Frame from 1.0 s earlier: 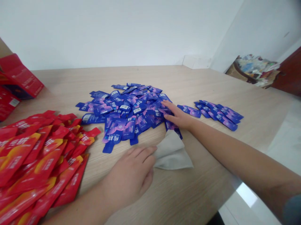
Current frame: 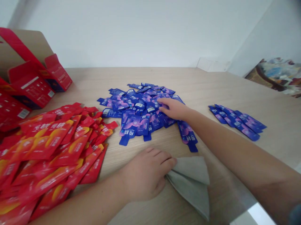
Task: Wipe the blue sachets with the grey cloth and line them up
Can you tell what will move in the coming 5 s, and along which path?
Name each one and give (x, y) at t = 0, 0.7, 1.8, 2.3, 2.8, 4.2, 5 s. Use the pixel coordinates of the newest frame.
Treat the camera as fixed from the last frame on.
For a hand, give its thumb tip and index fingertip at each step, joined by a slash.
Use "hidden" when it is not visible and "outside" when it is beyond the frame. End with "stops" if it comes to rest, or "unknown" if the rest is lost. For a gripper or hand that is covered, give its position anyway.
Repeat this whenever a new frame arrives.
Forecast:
grey cloth: (190, 180) (185, 183) (189, 174) (190, 177) (197, 180) (179, 153) (163, 166)
blue sachet: (188, 134) (188, 134) (188, 134) (188, 134) (196, 141) (153, 167) (151, 161)
pile of blue sachets: (141, 109) (147, 107) (153, 107) (158, 102) (161, 104) stops
left hand: (165, 178)/(177, 165) (171, 181)/(174, 167) (171, 179)/(177, 163) (170, 178)/(177, 162) (173, 177)/(181, 163) (154, 165)/(147, 138) (157, 187)/(151, 141)
right hand: (160, 107)/(156, 100) (102, 114)/(105, 99) (125, 131)/(117, 118) (139, 121)/(135, 111) (193, 150)/(192, 135) (175, 153)/(165, 148) (154, 173)/(150, 174)

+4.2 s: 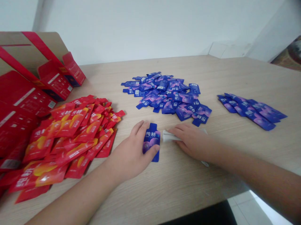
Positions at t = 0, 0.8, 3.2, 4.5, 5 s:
grey cloth: (181, 139) (164, 149) hidden (163, 147) (170, 135)
left hand: (156, 147)/(150, 124) (159, 166)/(154, 128) (160, 170)/(152, 127) (156, 161)/(152, 130) (159, 164)/(152, 129)
right hand: (177, 139)/(168, 134) (157, 155)/(153, 155) unknown

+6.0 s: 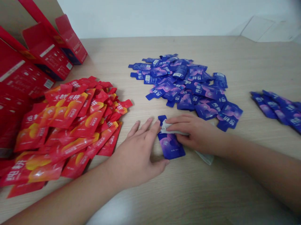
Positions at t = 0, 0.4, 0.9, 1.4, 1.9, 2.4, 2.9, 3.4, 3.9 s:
grey cloth: (187, 139) (187, 140) (189, 139) (183, 150) (184, 165) (188, 142) (184, 157) (190, 138) (185, 158)
blue sachet: (169, 140) (168, 138) (165, 142) (164, 143) (165, 140) (165, 142) (165, 141) (168, 132) (164, 141)
left hand: (165, 161)/(161, 124) (165, 160)/(161, 126) (161, 162)/(163, 127) (163, 162)/(163, 123) (161, 161)/(162, 125) (162, 158)/(163, 129) (159, 159)/(162, 129) (163, 153)/(161, 127) (166, 164)/(163, 123)
right hand: (177, 134)/(166, 133) (178, 137)/(169, 135) (179, 137)/(172, 134) (174, 154)/(165, 154) (177, 158)/(164, 160) (173, 137)/(164, 137) (174, 158)/(162, 160) (175, 130)/(163, 129) (177, 157)/(163, 158)

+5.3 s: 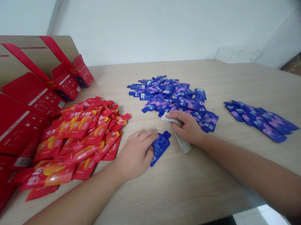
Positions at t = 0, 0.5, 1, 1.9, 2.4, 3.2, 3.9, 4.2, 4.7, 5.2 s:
grey cloth: (181, 134) (181, 134) (177, 153) (182, 141) (181, 145) (182, 148) (180, 155) (186, 138) (188, 138) (190, 138)
blue sachet: (159, 147) (162, 146) (162, 141) (161, 143) (161, 143) (161, 142) (161, 142) (162, 135) (163, 129) (242, 101)
left hand: (151, 149)/(162, 138) (172, 167)/(161, 135) (164, 164)/(159, 123) (167, 169)/(160, 125) (165, 164)/(159, 127) (167, 162)/(160, 128) (165, 160)/(160, 129) (157, 146)/(160, 133) (157, 143)/(163, 124) (167, 150)/(169, 130)
right hand: (173, 123)/(167, 118) (171, 123)/(165, 118) (169, 151)/(158, 150) (169, 136)/(163, 133) (168, 140)/(163, 139) (167, 142)/(162, 141) (166, 148)/(160, 148) (171, 125)/(168, 123) (167, 144)/(159, 118) (231, 103)/(233, 104)

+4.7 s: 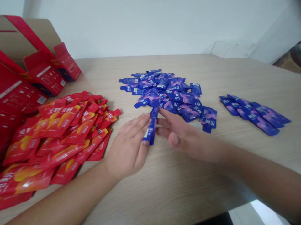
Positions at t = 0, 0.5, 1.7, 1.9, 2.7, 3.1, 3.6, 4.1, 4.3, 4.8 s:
grey cloth: (182, 134) (184, 134) (184, 134) (184, 134) (184, 134) (182, 137) (181, 139) (178, 144) (177, 143) (174, 155)
blue sachet: (151, 124) (239, 92) (274, 112) stops
blue sachet: (209, 118) (209, 118) (207, 119) (200, 119) (156, 124) (153, 144) (151, 145) (151, 134) (151, 136) (152, 138)
left hand: (148, 140)/(154, 119) (160, 147)/(162, 126) unknown
right hand: (157, 142)/(150, 112) (227, 96)/(229, 97) (199, 121)/(203, 111) unknown

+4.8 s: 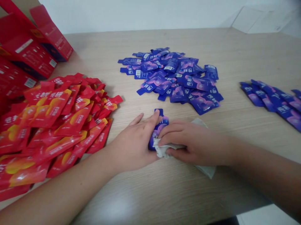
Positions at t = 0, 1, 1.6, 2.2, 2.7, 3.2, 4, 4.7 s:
grey cloth: (183, 150) (188, 137) (184, 151) (184, 147) (186, 148) (183, 153) (185, 143) (184, 143)
left hand: (165, 155)/(164, 112) (165, 154)/(160, 114) (164, 153)/(164, 119) (165, 155)/(161, 112) (165, 155)/(161, 109) (161, 153)/(161, 110) (166, 155)/(159, 110) (166, 152)/(157, 112)
right hand: (169, 152)/(163, 154) (166, 130)/(159, 122) (161, 149)/(153, 150) (167, 139)/(158, 135) (165, 141)/(156, 140) (166, 152)/(156, 149) (165, 140)/(156, 135) (163, 135)/(158, 129)

